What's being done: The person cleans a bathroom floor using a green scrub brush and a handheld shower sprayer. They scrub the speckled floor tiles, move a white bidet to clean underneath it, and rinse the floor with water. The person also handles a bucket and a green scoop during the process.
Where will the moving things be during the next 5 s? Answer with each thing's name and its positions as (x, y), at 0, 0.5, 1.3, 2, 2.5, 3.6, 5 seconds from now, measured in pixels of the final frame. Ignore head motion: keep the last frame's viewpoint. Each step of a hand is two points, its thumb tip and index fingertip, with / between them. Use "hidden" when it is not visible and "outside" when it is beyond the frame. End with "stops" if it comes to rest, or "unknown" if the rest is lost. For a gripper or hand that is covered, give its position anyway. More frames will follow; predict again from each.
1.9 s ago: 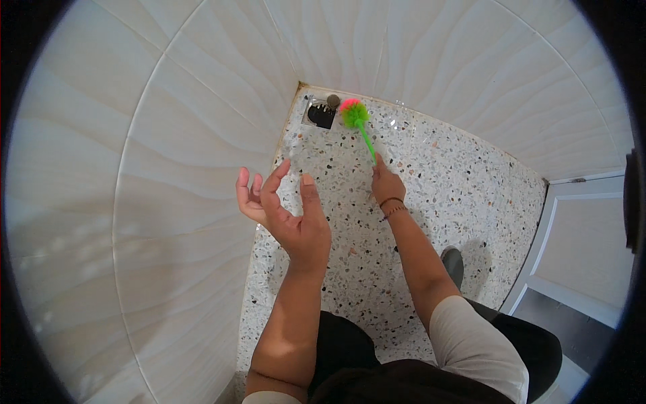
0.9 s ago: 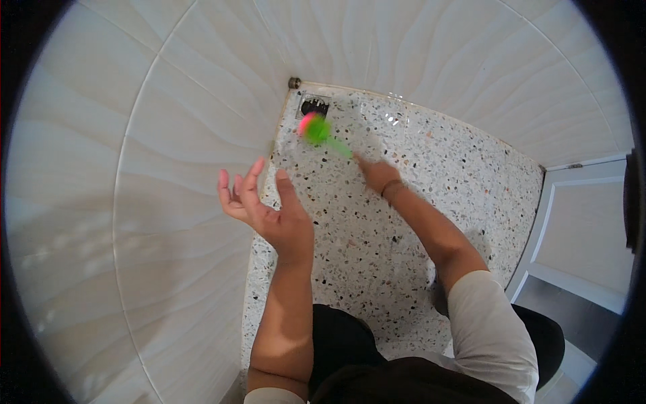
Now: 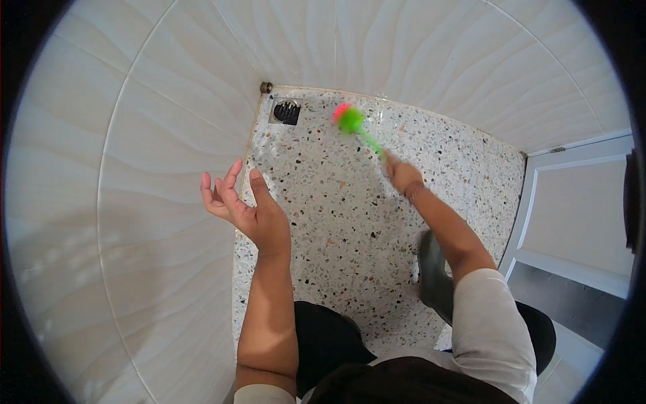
green and pink toilet brush: (354, 124) (348, 208) (321, 134) (356, 170) (318, 184) (440, 224) outside
left hand: (257, 174)/(243, 164) (274, 168)/(258, 158) (284, 163)/(270, 154) (317, 155)/(305, 143) (333, 188)/(319, 172) unknown
right hand: (391, 167)/(388, 152) (416, 209)/(408, 198) (361, 179)/(357, 165) (387, 221)/(388, 205) (359, 229)/(356, 211) (503, 251)/(487, 260) outside

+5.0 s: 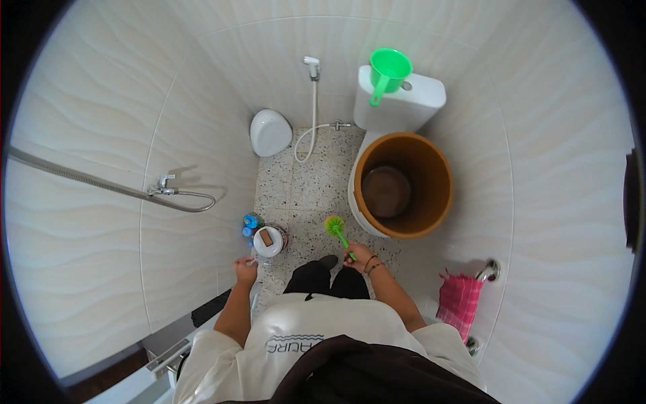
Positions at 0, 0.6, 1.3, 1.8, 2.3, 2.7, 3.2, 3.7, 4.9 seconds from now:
green and pink toilet brush: (337, 230) (310, 198) (303, 145) (302, 147) (305, 133) stops
white handheld sprayer: (313, 67) (313, 67) (313, 67) (313, 67) (313, 67) (313, 67) (313, 67) (317, 62) (246, 85)
left hand: (258, 264)/(253, 260) (239, 274)/(234, 272) (261, 302)/(259, 302) (276, 318)/(270, 316) (278, 318)/(273, 319) (275, 301)/(272, 301) (261, 284)/(257, 283) (261, 288)/(259, 287) (284, 300)/(284, 301)
right hand: (347, 251)/(345, 245) (315, 210)/(317, 207) (307, 143)/(307, 146) (307, 127)/(307, 130) (306, 115)/(308, 114) (307, 132)/(311, 131) (332, 138)/(342, 136) (320, 74)/(327, 69) (257, 90)/(260, 90)

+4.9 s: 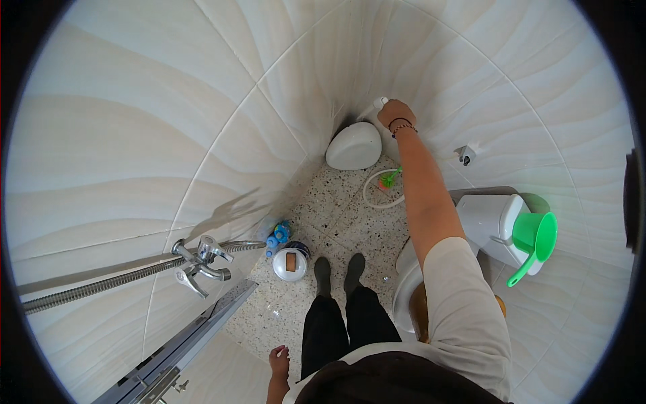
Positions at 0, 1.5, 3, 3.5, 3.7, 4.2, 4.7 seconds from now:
white handheld sprayer: (383, 104) (390, 163) (367, 201) (335, 218) (331, 225) (344, 230) (340, 237)
left hand: (286, 349)/(284, 347) (285, 348)/(283, 346) (284, 342)/(281, 339) (282, 333)/(278, 328) (285, 308)/(278, 302) (287, 264)/(268, 265) (288, 281)/(285, 283)
right hand: (386, 112)/(388, 113) (390, 170)/(396, 164) (368, 207)/(374, 199) (340, 224)/(345, 217) (336, 230)/(341, 223) (346, 237)/(349, 229) (342, 242)/(345, 240)

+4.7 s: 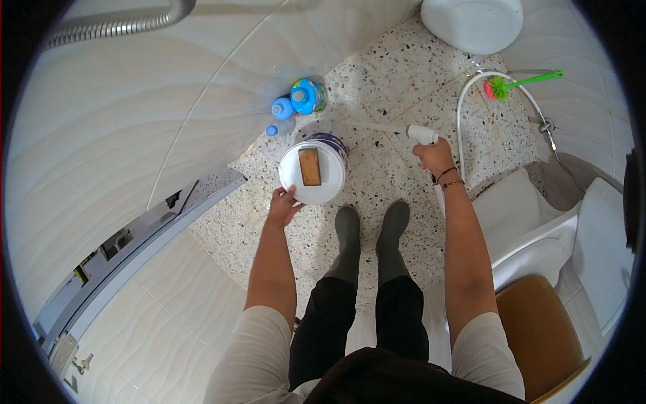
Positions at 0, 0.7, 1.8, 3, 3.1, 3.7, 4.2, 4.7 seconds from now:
white handheld sprayer: (424, 135) (435, 119) (509, 167) (561, 182) (562, 184) (532, 175) (487, 196) hidden
paint pail with white lid: (314, 170) (291, 195) (297, 158) stops
left hand: (293, 186)/(287, 188) (278, 222)/(275, 221) (304, 187)/(282, 189) (281, 242)/(271, 235) (283, 243)/(274, 236) (286, 250)/(278, 243) (272, 254)/(265, 245) (252, 267)/(248, 259)
right hand: (414, 149)/(418, 147) (429, 128)/(438, 122) (495, 167)/(500, 168) (549, 180)/(552, 189) (549, 182)/(551, 191) (515, 171)/(515, 176) (471, 190)/(473, 198) (620, 158)/(623, 155)

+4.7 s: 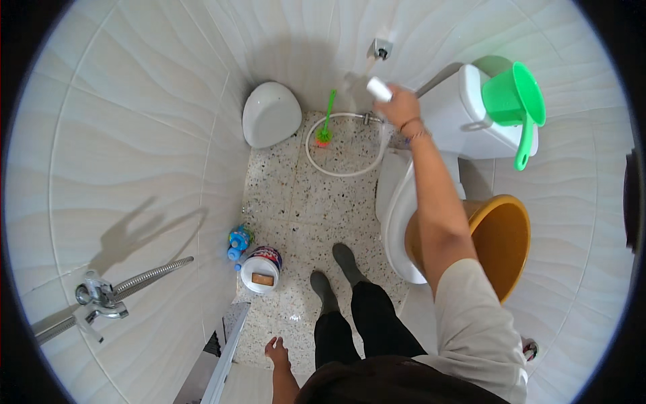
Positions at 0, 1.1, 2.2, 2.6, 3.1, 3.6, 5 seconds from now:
white handheld sprayer: (381, 91) (384, 32) (388, 37) stops
orange-brown bucket: (489, 242) (489, 242) (464, 248) (309, 236) (266, 220) stops
green water scoop: (515, 99) (515, 99) (515, 99) (515, 99) (515, 99) (515, 99) (501, 94)
chrome faucet lever: (87, 325) (87, 325) (87, 325) (87, 325) (87, 325) (87, 325) (93, 300)
left hand: (280, 340)/(276, 339) (285, 324)/(281, 322) (106, 331)/(81, 312) (99, 324)/(82, 301) (93, 361)/(63, 319) (101, 329)/(79, 303) (101, 300)/(87, 284)
right hand: (372, 104)/(379, 92) (381, 45)/(393, 30) (487, 283)/(488, 268) (380, 226)/(374, 209) (310, 221)/(312, 214) (335, 235)/(345, 221) (504, 126)/(481, 123)

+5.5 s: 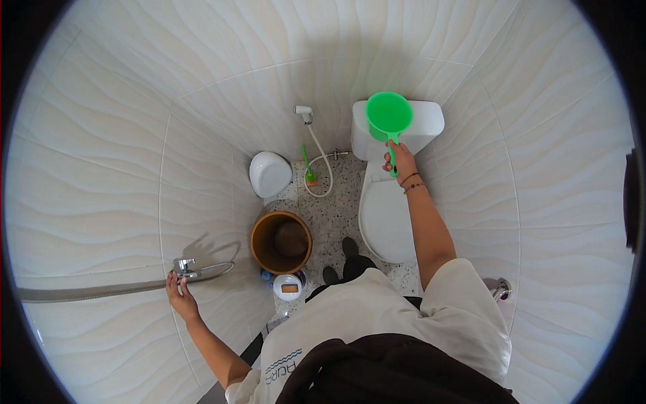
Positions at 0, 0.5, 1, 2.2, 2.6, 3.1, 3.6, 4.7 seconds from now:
wooden scrub brush: (290, 288) (290, 288) (290, 288) (290, 288) (293, 283) (385, 258) (404, 215) (437, 193)
green water scoop: (390, 117) (386, 183) (346, 217) (294, 335) (300, 336) (280, 297) (310, 186) (388, 146)
left hand: (182, 280)/(174, 273) (181, 270)/(175, 270) (177, 259)/(175, 269) (311, 341)/(313, 338) (319, 343)/(319, 342) (298, 309)/(302, 310) (317, 207)/(322, 210) (372, 175)/(371, 176)
right hand: (390, 141)/(387, 147) (395, 212)/(396, 216) (365, 239)/(367, 243) (307, 297)/(301, 291) (301, 285)/(293, 278) (391, 255)/(382, 245) (408, 204)/(399, 206) (428, 193)/(433, 187)

